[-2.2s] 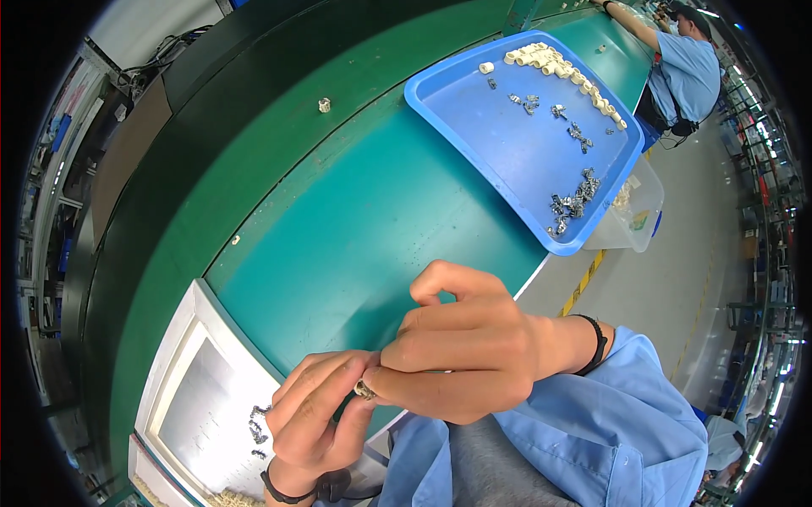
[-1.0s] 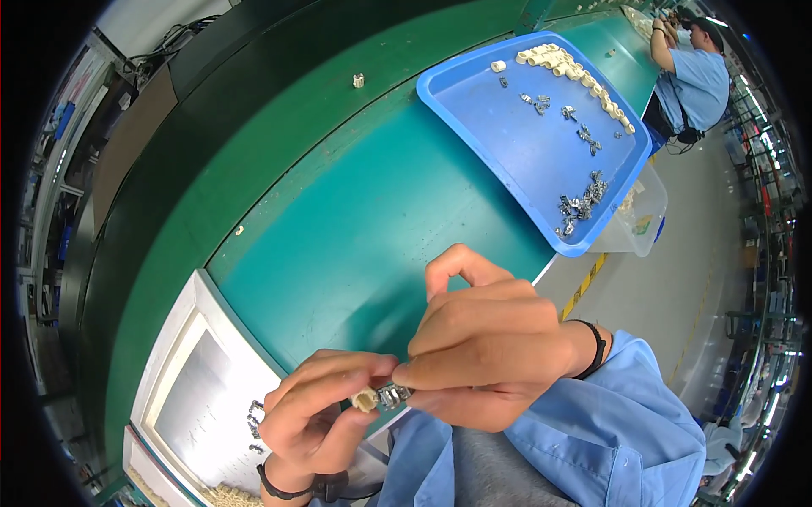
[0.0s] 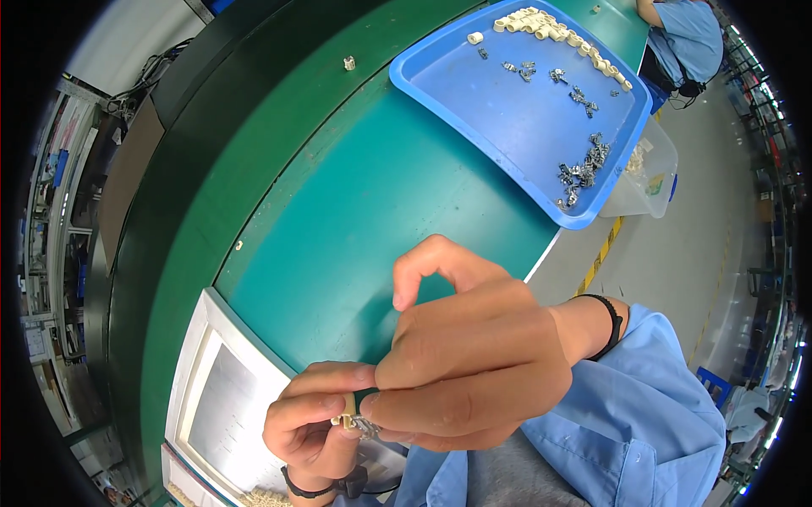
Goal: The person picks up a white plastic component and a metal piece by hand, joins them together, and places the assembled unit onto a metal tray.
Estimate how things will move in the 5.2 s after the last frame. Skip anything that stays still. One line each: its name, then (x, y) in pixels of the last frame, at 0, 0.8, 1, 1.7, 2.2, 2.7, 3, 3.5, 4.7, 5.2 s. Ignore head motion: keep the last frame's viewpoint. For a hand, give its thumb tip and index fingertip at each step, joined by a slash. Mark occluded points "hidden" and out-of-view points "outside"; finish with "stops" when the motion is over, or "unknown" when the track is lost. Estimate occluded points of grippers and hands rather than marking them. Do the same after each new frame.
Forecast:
white plastic socket: (345, 416) (356, 413) (365, 412) (376, 406) (344, 327) (321, 74) (351, 54) (374, 46) stops
small metal clip: (365, 426) (363, 417) (368, 416) (374, 409) (348, 324) (315, 88) (341, 66) hidden hidden hidden
white plastic socket: hidden hidden hidden hidden hidden hidden hidden hidden (239, 484) (337, 287)
left hand: (361, 421)/(330, 397) (387, 422)/(350, 387) (396, 425)/(358, 386) (405, 418)/(370, 383) (363, 339)/(339, 311) (319, 97)/(312, 90) (350, 73)/(338, 62) (148, 271)/(132, 254) (238, 481)/(235, 482) (331, 298)/(326, 276)
right hand: (381, 399)/(380, 404) (378, 402)/(376, 398) (384, 406)/(380, 403) (386, 402)/(386, 396) (396, 339)/(372, 319) (551, 123)/(538, 102) (531, 80)/(516, 62) (509, 76)/(511, 71) (426, 252)/(415, 251) (424, 262)/(410, 253)

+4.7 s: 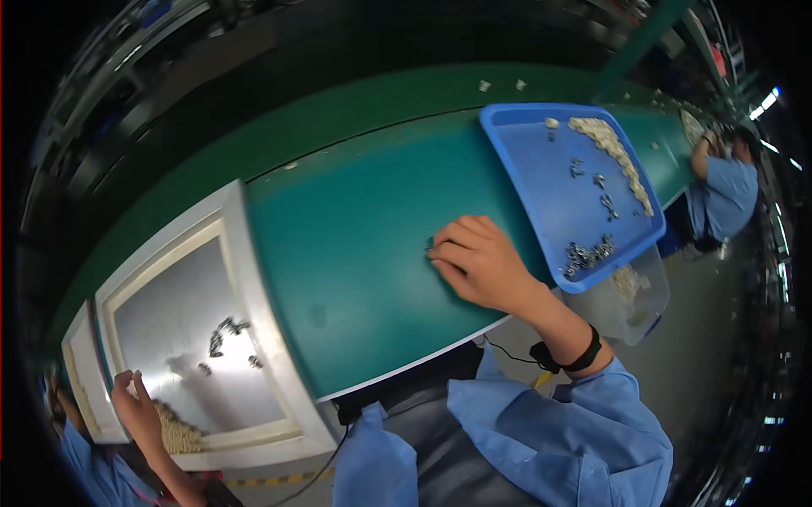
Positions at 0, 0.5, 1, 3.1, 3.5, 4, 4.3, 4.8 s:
white plastic socket: (136, 375) (427, 211) (406, 249) (427, 320) (415, 214) (325, 134) (317, 146) (317, 146)
small metal clip: (430, 246) (431, 255) (444, 262) hidden (352, 227) (298, 140) hidden hidden
left hand: (135, 374)/(131, 373) (367, 238)/(375, 218) (384, 269)/(395, 250) (414, 337)/(422, 307) (351, 237)/(353, 217) (293, 148)/(289, 138) (197, 232)/(195, 224) (143, 400)/(142, 399)
right hand: (448, 260)/(441, 254) (441, 269)/(434, 255) (454, 269)/(450, 259) (439, 335)/(439, 315) (457, 288)/(455, 256) (456, 282)/(452, 261) (467, 282)/(460, 261) (295, 340)/(282, 330)

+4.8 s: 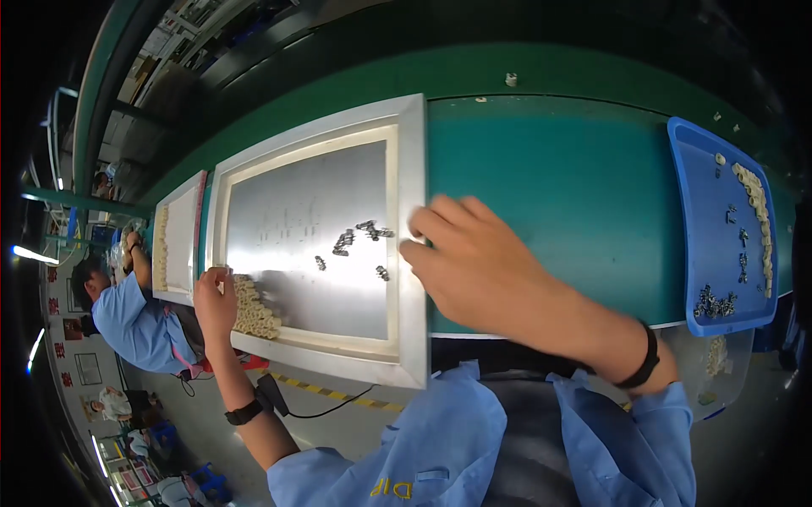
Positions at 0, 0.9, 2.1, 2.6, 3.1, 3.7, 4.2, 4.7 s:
white plastic socket: hidden hidden hidden hidden (264, 222) (508, 255) (519, 251) (528, 249)
small metal clip: (386, 233) (372, 222) (400, 240) (399, 239) (415, 227) (609, 243) (572, 251) (576, 213)
left hand: (227, 275)/(226, 274) (232, 278)/(235, 269) (233, 266)/(236, 265) (236, 275)/(234, 271) (267, 228)/(270, 220) (512, 241)/(513, 266) (504, 232)/(531, 275) (543, 243)/(564, 234)
right hand: (434, 266)/(425, 251) (398, 223)/(394, 225) (411, 233)/(404, 230) (410, 234)/(403, 230) (438, 227)/(426, 219) (591, 260)/(596, 243) (553, 270)/(562, 248) (557, 237)/(577, 218)

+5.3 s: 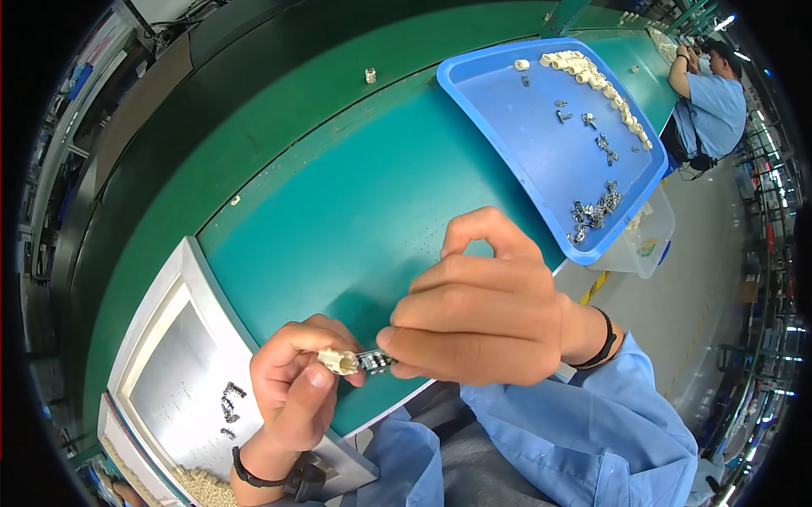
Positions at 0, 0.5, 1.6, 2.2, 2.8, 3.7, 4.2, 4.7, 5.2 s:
white plastic socket: (339, 361) (343, 362) hidden (347, 86) (400, 65) stops
small metal clip: (373, 361) (366, 365) hidden (337, 91) hidden hidden hidden hidden hidden
white plastic socket: hidden hidden hidden hidden hidden hidden hidden (141, 355) (425, 310)
small metal clip: hidden hidden hidden hidden hidden hidden hidden (530, 133) (480, 304)
left hand: (317, 366)/(343, 348) (318, 368)/(347, 358) (365, 352)/(362, 328) (335, 94)/(329, 89) (121, 251)/(118, 238) (178, 456)/(175, 456) (179, 452)/(173, 452) (151, 351)/(150, 337) (410, 306)/(429, 269)
right hand: (387, 349)/(394, 328) (396, 345)/(401, 335) (382, 344)/(371, 323) (575, 190)/(574, 160) (559, 123)/(557, 118) (552, 110)/(561, 110) (550, 111)/(557, 111) (545, 135)/(537, 129) (514, 291)/(503, 278)

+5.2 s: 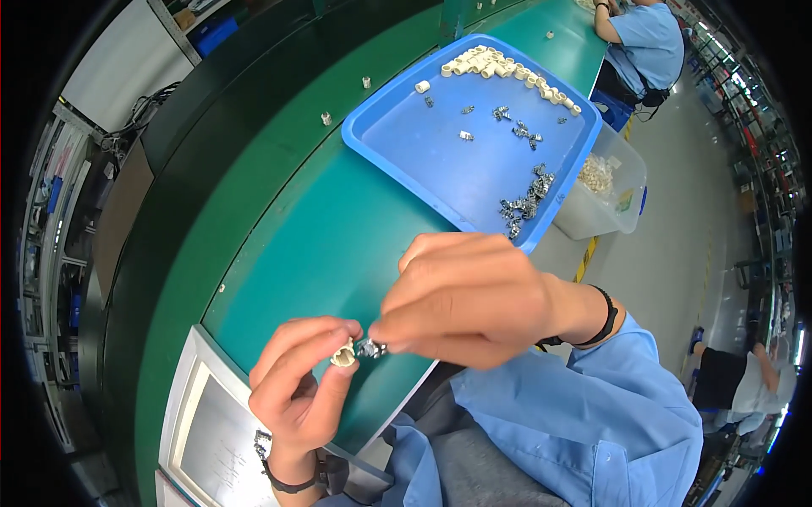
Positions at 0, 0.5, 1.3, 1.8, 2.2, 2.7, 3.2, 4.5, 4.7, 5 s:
white plastic socket: (344, 356) (335, 366) (285, 270) (265, 220) (291, 143) (350, 97) stops
small metal clip: (370, 347) (346, 367) (279, 264) (261, 229) (284, 152) (298, 147) hidden hidden hidden hidden
white plastic socket: hidden hidden hidden hidden hidden hidden hidden (330, 396) (364, 387) (365, 385)
small metal clip: (466, 136) (466, 136) (466, 136) (466, 136) (466, 136) (467, 134) hidden (356, 372) (367, 384) (365, 384)
left hand: (345, 351)/(344, 325) (338, 374)/(351, 341) (339, 380)/(347, 342) (267, 238)/(264, 230) (286, 160)/(283, 156) (273, 164)/(260, 144) (177, 491)/(174, 485) (321, 404)/(323, 382) (358, 394)/(367, 369) (362, 389)/(372, 369)
right hand: (397, 331)/(380, 326) (385, 355)/(365, 344) (372, 372)/(351, 360) (475, 201)/(457, 170) (490, 190)/(476, 160) (470, 146)/(466, 136) (477, 142)/(472, 138) (382, 350)/(354, 346) (393, 368)/(364, 369) (389, 373)/(369, 375)

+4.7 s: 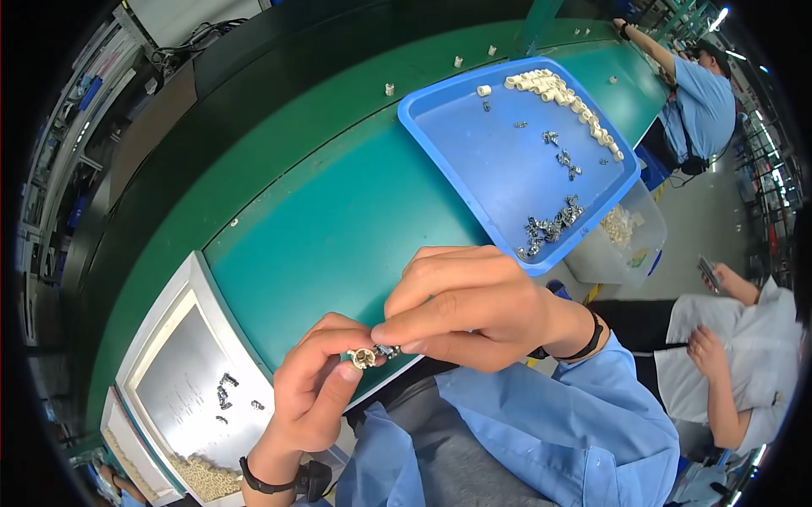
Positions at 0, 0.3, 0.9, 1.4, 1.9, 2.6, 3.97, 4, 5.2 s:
white plastic socket: (363, 359) (364, 357) (274, 219) (247, 165) (277, 148) (316, 123) stops
small metal clip: (387, 350) (381, 351) (271, 200) (249, 161) (278, 145) hidden hidden hidden hidden
small metal clip: hidden hidden hidden hidden hidden hidden (370, 301) (371, 301) (282, 423)
left hand: (355, 364)/(372, 341) (359, 361)/(375, 343) (350, 333)/(361, 317) (247, 165)/(248, 162) (276, 149)/(274, 147) (108, 360)/(108, 353) (172, 457)/(167, 461) (171, 455)/(167, 459) (293, 411)/(265, 419)
right hand: (404, 345)/(378, 337) (398, 349)/(380, 345) (389, 339)/(348, 320) (500, 265)/(488, 248) (528, 249)/(523, 233) (516, 227)/(518, 226) (380, 305)/(371, 295) (382, 305)/(373, 295) (307, 418)/(283, 426)

